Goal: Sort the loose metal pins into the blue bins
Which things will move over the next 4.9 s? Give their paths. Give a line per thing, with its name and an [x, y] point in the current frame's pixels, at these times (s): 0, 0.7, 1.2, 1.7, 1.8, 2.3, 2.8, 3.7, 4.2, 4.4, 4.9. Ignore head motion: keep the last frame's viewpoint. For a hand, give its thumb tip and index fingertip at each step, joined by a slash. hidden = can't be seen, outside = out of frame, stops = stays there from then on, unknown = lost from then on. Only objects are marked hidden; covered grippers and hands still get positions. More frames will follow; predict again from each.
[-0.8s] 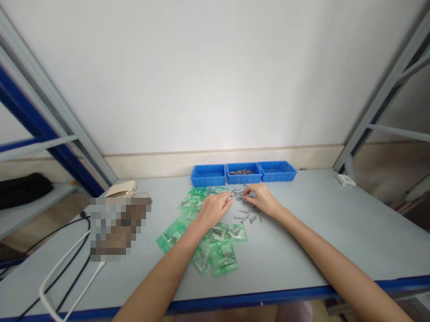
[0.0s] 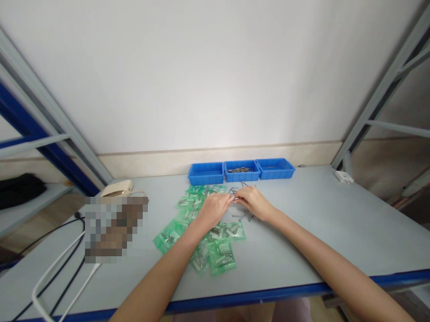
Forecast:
small metal pin: [234, 199] [238, 166] hidden hidden hidden hidden hidden hidden hidden hidden hidden
small metal pin: hidden hidden [247, 199] [236, 199] [235, 197] [236, 196] [236, 197] [234, 200] [234, 200] [258, 166] hidden
left hand: [232, 197]/[228, 205] [221, 188]/[224, 201] [228, 193]/[227, 206] [239, 208]/[235, 201] [240, 209]/[234, 202] [233, 202]/[233, 196] [232, 201]/[232, 200] [233, 200]/[231, 207] [233, 198]/[230, 208] [227, 191]/[228, 205] [226, 191]/[228, 205]
right hand: [234, 200]/[234, 203] [239, 166]/[239, 169] [248, 199]/[248, 198] [238, 198]/[237, 199] [237, 197]/[237, 197] [239, 195]/[236, 194] [239, 198]/[237, 198] [236, 203]/[235, 203] [236, 201]/[235, 201] [259, 168]/[259, 169] [255, 206]/[252, 204]

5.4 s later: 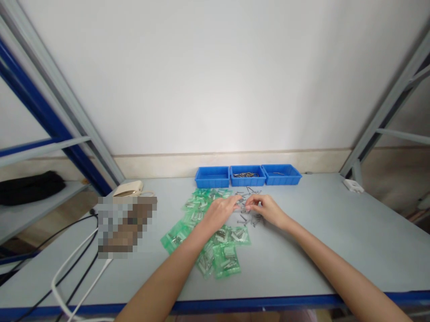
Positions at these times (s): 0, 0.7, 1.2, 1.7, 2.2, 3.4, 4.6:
left hand: [239, 205]/[240, 199] [240, 207]/[236, 211] [241, 205]/[241, 202] [241, 206]/[236, 211] [241, 205]/[236, 211] [237, 200]/[234, 213] [237, 204]/[234, 208]
right hand: [247, 206]/[246, 208] [246, 205]/[242, 207] [246, 204]/[244, 204] [247, 206]/[246, 207] [245, 209]/[242, 206] [261, 195]/[259, 194] [242, 207]/[239, 205]

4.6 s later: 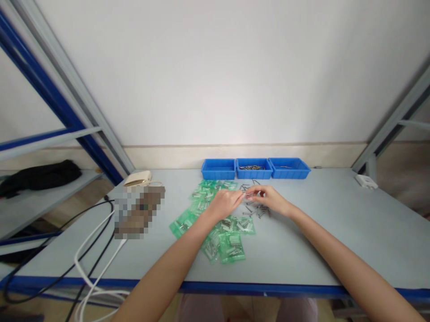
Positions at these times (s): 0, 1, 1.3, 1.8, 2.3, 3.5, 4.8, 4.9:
small metal pin: [245, 195] [246, 193] [245, 196] [258, 181] hidden hidden hidden hidden
right hand: [248, 199]/[245, 197] [249, 194]/[248, 199] [246, 199]/[244, 196] [259, 180]/[262, 194] [265, 180]/[265, 177] [248, 197]/[247, 197] stops

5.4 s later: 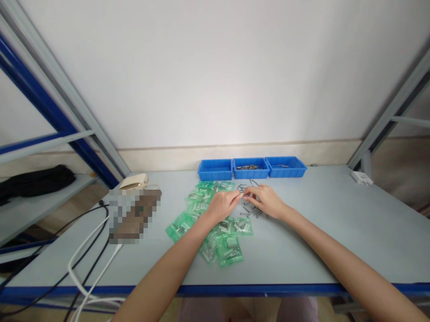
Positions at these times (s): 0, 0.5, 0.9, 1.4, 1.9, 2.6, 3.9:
small metal pin: [243, 195] [242, 194] [243, 194] [250, 186] hidden hidden hidden
right hand: [244, 198]/[243, 198] [245, 198]/[243, 198] [245, 196]/[244, 199] [251, 186]/[250, 187] [270, 173]/[272, 172] [246, 195]/[247, 196] [244, 197]/[243, 197]

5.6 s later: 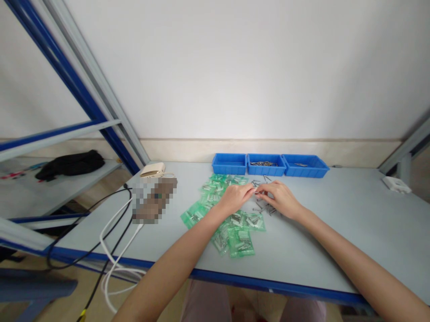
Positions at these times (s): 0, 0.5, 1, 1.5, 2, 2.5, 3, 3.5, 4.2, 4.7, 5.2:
small metal pin: [255, 191] [255, 192] [258, 189] [296, 159] hidden hidden hidden hidden hidden hidden hidden
small metal pin: hidden hidden hidden hidden hidden [264, 185] [257, 192] stops
left hand: [254, 191]/[252, 194] [255, 190]/[250, 195] [256, 191]/[249, 199] [257, 190]/[247, 200] [255, 189]/[246, 198] [255, 193]/[254, 184] [255, 194]/[250, 196] stops
right hand: [256, 196]/[255, 195] [255, 197]/[255, 197] [258, 193]/[253, 192] [297, 160]/[296, 159] [270, 181]/[267, 179] [264, 186]/[264, 187] [260, 194]/[255, 193] [260, 191]/[258, 197] [258, 196]/[254, 195] stops

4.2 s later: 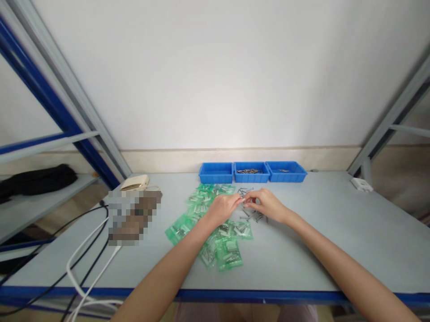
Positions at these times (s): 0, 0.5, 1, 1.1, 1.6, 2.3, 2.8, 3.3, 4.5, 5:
small metal pin: [243, 200] [243, 201] [242, 199] [243, 200] [243, 201] [243, 199] [244, 199] [245, 202] [268, 169] hidden
left hand: [242, 200]/[237, 203] [242, 200]/[237, 206] [241, 199]/[237, 205] [244, 201]/[240, 201] [244, 201]/[239, 202] [243, 199]/[240, 201] [242, 199]/[242, 193] [245, 202]/[242, 199] [239, 194]/[233, 208] [241, 198]/[236, 209]
right hand: [245, 205]/[242, 203] [244, 203]/[244, 205] [244, 204]/[243, 204] [244, 201]/[244, 206] [245, 202]/[243, 205] [244, 202]/[244, 206] [246, 199]/[244, 205] [245, 202]/[245, 209] [270, 170]/[268, 174] [256, 186]/[254, 183]

